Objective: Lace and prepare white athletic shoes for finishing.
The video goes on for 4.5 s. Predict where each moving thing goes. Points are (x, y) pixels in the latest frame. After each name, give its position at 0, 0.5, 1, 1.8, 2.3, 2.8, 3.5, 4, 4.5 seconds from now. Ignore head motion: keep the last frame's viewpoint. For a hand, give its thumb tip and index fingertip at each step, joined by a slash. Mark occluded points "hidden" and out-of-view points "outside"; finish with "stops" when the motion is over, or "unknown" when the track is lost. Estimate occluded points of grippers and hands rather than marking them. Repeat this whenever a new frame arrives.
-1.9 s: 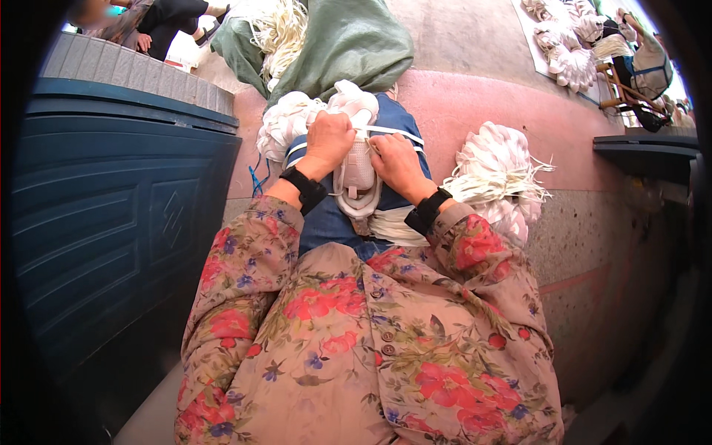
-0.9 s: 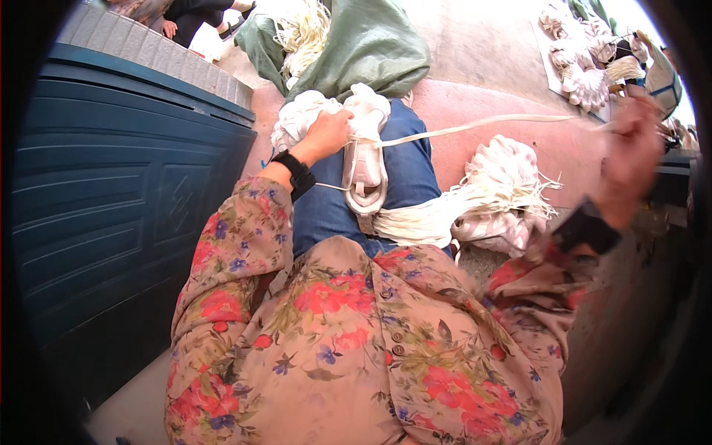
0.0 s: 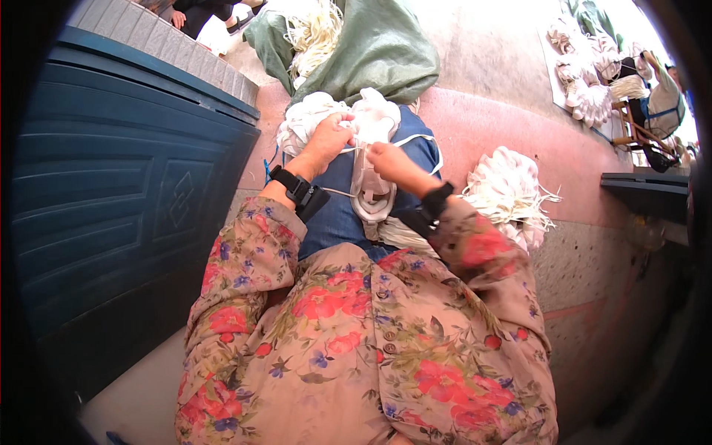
flat white shoelace: (384, 145) (416, 129) (469, 106) (374, 151) (368, 153) (373, 151) (391, 149) (384, 141) hidden
left hand: (349, 135)/(353, 122) (365, 160)/(370, 150) (324, 109)/(334, 116) (349, 165)/(353, 166) (345, 158)/(343, 161) (354, 157)/(347, 162) (373, 148)/(369, 139) (386, 131)/(383, 124) (376, 134)/(375, 128)

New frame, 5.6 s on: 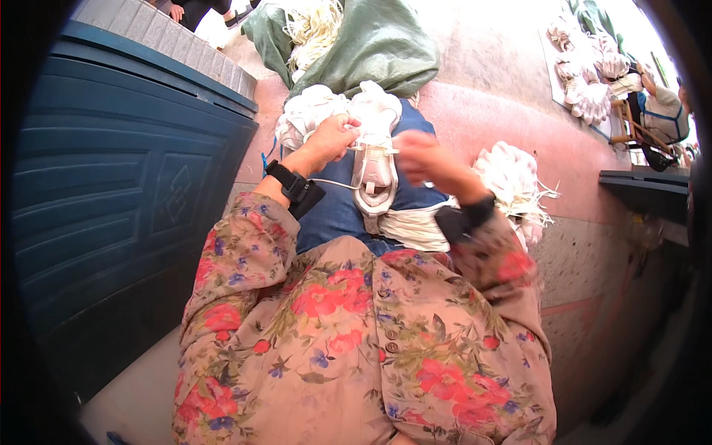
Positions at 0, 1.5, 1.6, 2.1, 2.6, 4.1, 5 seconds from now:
flat white shoelace: (378, 146) (355, 143) (361, 144) (386, 152) (388, 152) (386, 152) (394, 106)
left hand: (359, 133)/(361, 128) (248, 76)/(253, 79) (308, 109)/(312, 115) (370, 154)/(367, 153) (367, 154)/(365, 154) (378, 152)/(376, 143) outside
right hand: (414, 144)/(411, 147) (381, 172)/(381, 184) (384, 173)/(383, 185) (389, 174)/(390, 187) (391, 175)/(392, 187) (390, 153)/(388, 162) (392, 158)/(393, 159)

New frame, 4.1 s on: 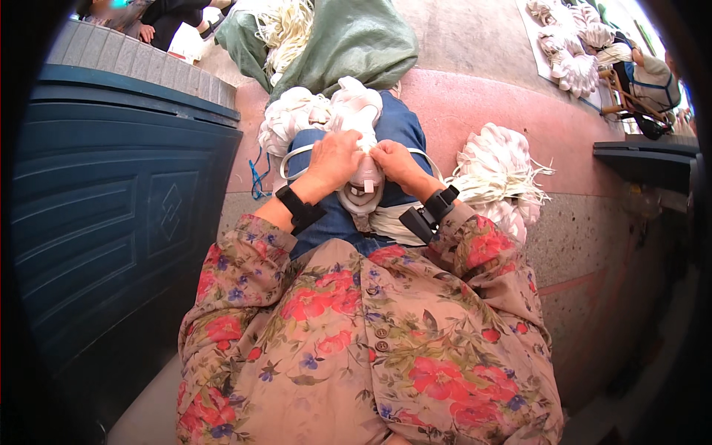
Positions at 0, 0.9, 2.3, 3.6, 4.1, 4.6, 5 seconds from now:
flat white shoelace: (368, 149) (366, 105) (357, 150) stops
left hand: (360, 150)/(358, 141) outside (344, 158)/(348, 151) (353, 151)/(350, 154) (223, 164)/(220, 173) (227, 165)/(227, 164) (340, 156)/(335, 146)
right hand: (373, 150)/(372, 159) (375, 155)/(377, 155) (364, 149)/(364, 142) (355, 147)/(356, 147) (446, 118)/(439, 121) (488, 133)/(491, 125) (366, 156)/(372, 151)

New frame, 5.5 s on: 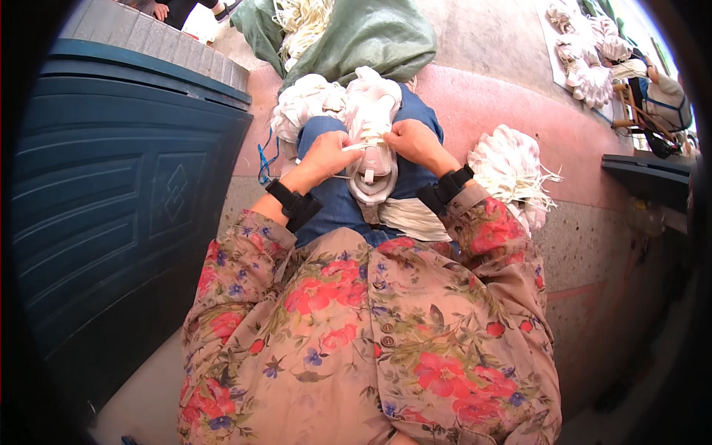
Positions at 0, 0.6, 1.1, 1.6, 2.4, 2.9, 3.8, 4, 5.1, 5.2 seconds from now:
flat white shoelace: (368, 142) (374, 142) (373, 140) (370, 142) (371, 141) (371, 139) (383, 142) (398, 142) (493, 119) (488, 121)
left hand: (358, 150)/(351, 152) (333, 143)/(331, 150) (219, 85)/(238, 81) (284, 114)/(285, 116) (343, 152)/(344, 154) (346, 146)/(345, 146) (356, 141)/(355, 134) (391, 124)/(394, 111) (392, 127)/(393, 110) (369, 118)/(375, 101)
right hand: (386, 134)/(397, 140) (426, 140)/(423, 136) (599, 160)/(599, 146) (459, 154)/(453, 148) (398, 151)/(402, 156) (396, 151)/(398, 152) (400, 157)/(401, 152) (396, 157)/(398, 151) (604, 87)/(611, 79) (618, 91)/(618, 80)

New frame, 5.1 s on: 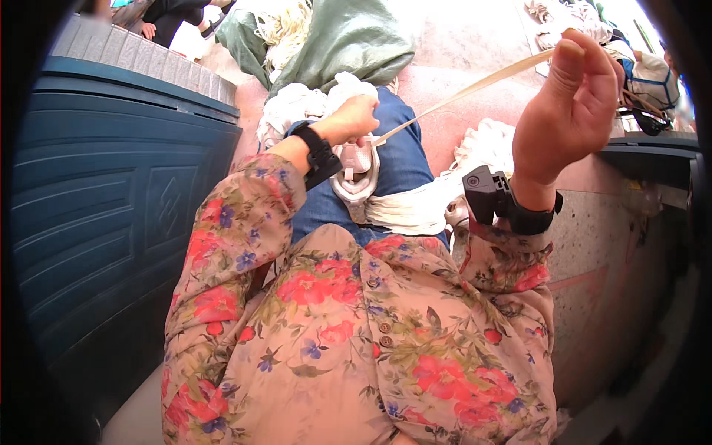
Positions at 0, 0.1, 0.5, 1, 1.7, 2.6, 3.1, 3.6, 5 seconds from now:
bundle of white shoe uppers: (355, 150) (352, 143) (352, 138) (349, 134) (351, 135) (351, 140) (353, 136) (353, 136) (345, 141)
flat white shoelace: (456, 97) (455, 103) (361, 140) (353, 142) (352, 143) (392, 108) (385, 77) (361, 141) (355, 143)
left hand: (374, 128)/(374, 112) (350, 121)/(355, 104) (334, 146)/(340, 123) (334, 147)/(331, 148) (335, 147)/(330, 150) (326, 137)/(324, 134) (377, 155)/(384, 159) (287, 102)/(294, 101) (331, 152)/(328, 155)
right hand: (562, 46)/(568, 38) (579, 50)/(578, 40) (401, 106)/(395, 115) (352, 152)/(352, 150) (349, 154)/(353, 153) (505, 49)/(493, 45) (447, 20)/(416, 22) (410, 130)/(404, 127) (380, 158)/(388, 159)

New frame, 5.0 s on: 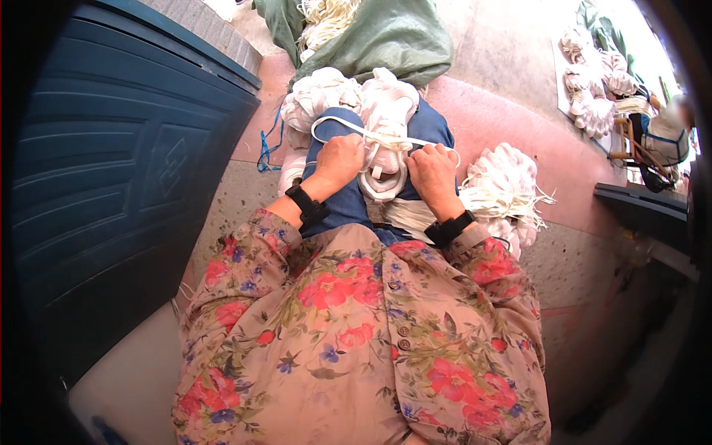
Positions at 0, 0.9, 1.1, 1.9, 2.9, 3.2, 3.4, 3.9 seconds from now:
bundle of white shoe uppers: (385, 136) (389, 133) (393, 133) (378, 140) (188, 262) (203, 332) (244, 406) hidden
flat white shoelace: (384, 139) (386, 140) (391, 140) (404, 145) hidden hidden hidden hidden
left hand: (362, 142)/(358, 145) (374, 160)/(375, 155) (381, 157)/(380, 154) (318, 182)/(325, 176) (144, 239)/(148, 240) (174, 363)/(176, 364) (262, 434)/(265, 439) (181, 243)/(177, 239)
right hand: (409, 160)/(416, 162) (406, 166)/(404, 161) (407, 162)/(407, 160) (419, 176)/(427, 168) (366, 42)/(360, 30) (444, 20)/(439, 18) (483, 53)/(480, 54) (484, 112)/(483, 110)

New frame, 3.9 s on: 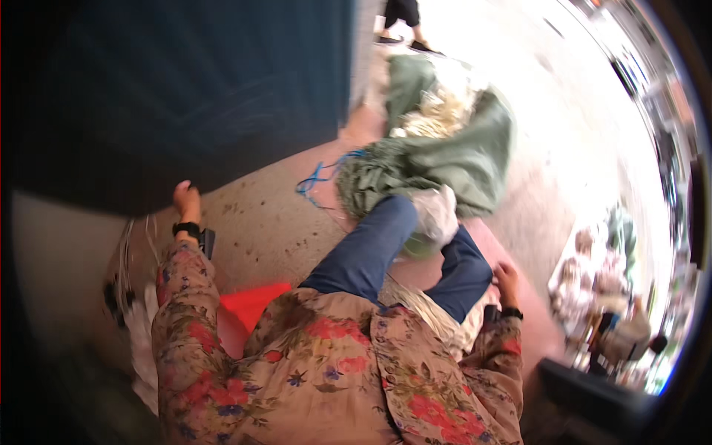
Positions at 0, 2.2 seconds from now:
green woven sack: (439, 156) (458, 169)
left hand: (191, 188)/(189, 181) (414, 214)/(425, 194)
right hand: (496, 266)/(496, 264) (508, 253)/(502, 260)

